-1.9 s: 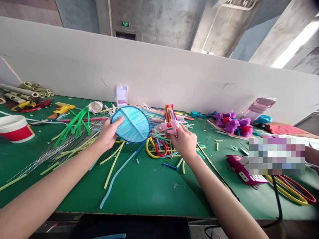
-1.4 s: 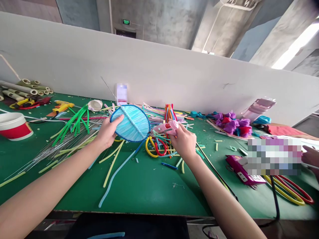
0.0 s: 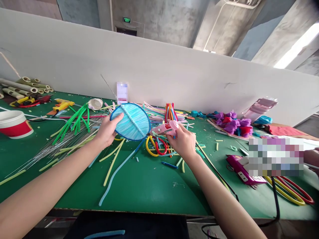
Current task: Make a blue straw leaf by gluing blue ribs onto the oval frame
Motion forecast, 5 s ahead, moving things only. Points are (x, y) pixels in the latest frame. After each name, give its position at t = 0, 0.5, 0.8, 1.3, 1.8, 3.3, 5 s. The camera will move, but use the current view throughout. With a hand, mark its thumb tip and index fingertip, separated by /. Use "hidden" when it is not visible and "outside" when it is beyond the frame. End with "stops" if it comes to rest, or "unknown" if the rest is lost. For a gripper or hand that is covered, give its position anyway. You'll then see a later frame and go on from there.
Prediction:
blue woven oval leaf: (131, 121) (131, 121) (131, 121) (131, 122) (131, 122) (135, 129) (138, 134)
pink hot glue gun: (167, 127) (166, 128) (166, 128) (169, 126) (167, 129) (201, 124) (198, 136)
left hand: (125, 114)/(124, 112) (125, 114)/(124, 113) (126, 114)/(124, 112) (126, 115)/(124, 113) (126, 115)/(125, 114) (125, 117)/(129, 117) (127, 124)/(124, 125)
right hand: (169, 131)/(169, 124) (170, 132)/(168, 122) (171, 132)/(168, 122) (172, 130)/(171, 122) (169, 133)/(167, 123) (199, 127)/(209, 120) (196, 135)/(201, 136)

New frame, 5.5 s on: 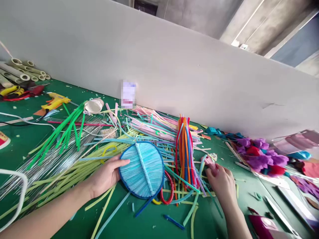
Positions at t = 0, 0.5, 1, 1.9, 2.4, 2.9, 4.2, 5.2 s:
pink hot glue gun: (211, 165) (236, 163) (213, 161) (161, 157) (162, 157) (164, 162) (170, 174) (174, 186)
right hand: (212, 168)/(214, 165) (220, 162)/(229, 168) unknown

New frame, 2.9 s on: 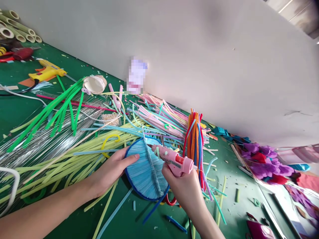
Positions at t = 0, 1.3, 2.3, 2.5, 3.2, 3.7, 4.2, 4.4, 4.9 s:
pink hot glue gun: (174, 161) (180, 175) (185, 190) (186, 194) (192, 203) (187, 202) (186, 199) (187, 201) (189, 206)
right hand: (164, 166)/(158, 152) (169, 182)/(160, 163) (175, 193)/(164, 173) (175, 199)/(165, 176) (178, 207)/(169, 186) (173, 200)/(169, 185) (175, 198)/(167, 181) (176, 201)/(167, 183) (178, 210)/(170, 194)

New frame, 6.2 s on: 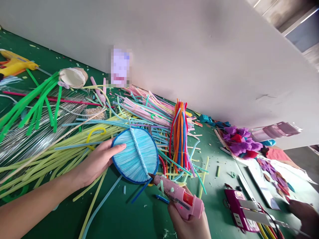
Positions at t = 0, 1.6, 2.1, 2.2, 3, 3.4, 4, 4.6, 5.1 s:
blue woven oval leaf: (135, 155) (135, 154) (135, 161) (134, 160) (133, 164) (132, 158) stops
pink hot glue gun: (180, 196) (224, 208) (206, 167) stops
long dark blue pipe cleaner: hidden hidden hidden hidden (250, 102) (202, 117) (145, 147) (142, 140) (142, 138)
left hand: (128, 142)/(129, 137) (126, 141)/(130, 136) (125, 141)/(129, 139) (125, 140)/(129, 139) (123, 136)/(126, 136) (123, 137)/(129, 138) stops
right hand: (170, 200)/(167, 199) (205, 203)/(204, 191) (205, 153)/(207, 152) (201, 138)/(200, 143) (264, 72)/(258, 83) (228, 66)/(217, 72) (147, 113)/(149, 115) (141, 113)/(147, 115) (140, 113)/(145, 114)

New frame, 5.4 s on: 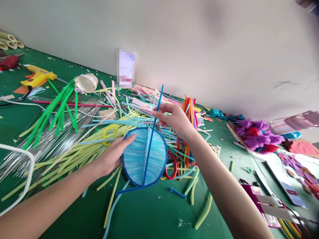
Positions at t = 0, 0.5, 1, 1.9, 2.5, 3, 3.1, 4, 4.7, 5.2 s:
blue woven oval leaf: (145, 157) (145, 157) (145, 157) (145, 153) (143, 135) (148, 140) (148, 140) (152, 146) (151, 147) (148, 149)
long dark blue pipe cleaner: (152, 135) (150, 136) (149, 138) (147, 138) (135, 122) (135, 126) (135, 126) (137, 129) (136, 130) (137, 139)
left hand: (137, 135)/(142, 136) (137, 135)/(142, 135) (138, 135)/(142, 135) (136, 134)/(141, 135) (131, 136)/(130, 122) (137, 143)/(131, 127) (137, 144)/(132, 127) (142, 150)/(138, 133) (138, 147)/(138, 133) (141, 139)/(135, 126)
right hand: (148, 113)/(154, 112) (148, 112)/(151, 112) (147, 113)/(151, 112) (160, 132)/(161, 134) (178, 143)/(170, 144) (169, 146)/(168, 159) (169, 147)/(168, 159) (167, 149)/(163, 155) (165, 149)/(162, 153) (155, 159)/(154, 152)

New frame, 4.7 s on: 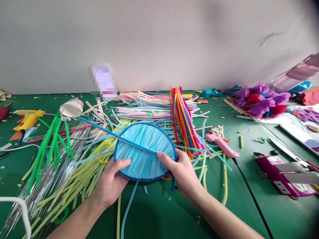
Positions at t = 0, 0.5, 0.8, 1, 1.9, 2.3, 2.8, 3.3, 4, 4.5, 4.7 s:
blue woven oval leaf: (145, 151) (141, 155) (140, 155) (141, 155) (140, 155) (136, 150) (139, 150) (143, 152) stops
long dark blue pipe cleaner: (124, 139) (127, 149) (123, 148) (122, 148) (122, 149) (116, 145) (118, 146) (121, 148) stops
left hand: (130, 156)/(131, 141) (130, 148)/(126, 135) (129, 147)/(126, 138) (129, 148)/(126, 138) (118, 140)/(124, 138) (114, 139)/(119, 136) (125, 148)/(122, 134) (130, 151)/(125, 135) stops
right hand: (157, 150)/(158, 154) (147, 164)/(149, 156) (147, 166)/(147, 159) (147, 165)/(147, 159) (149, 163)/(149, 158) (157, 156)/(157, 164) (153, 160)/(154, 159) (153, 158)/(152, 153) stops

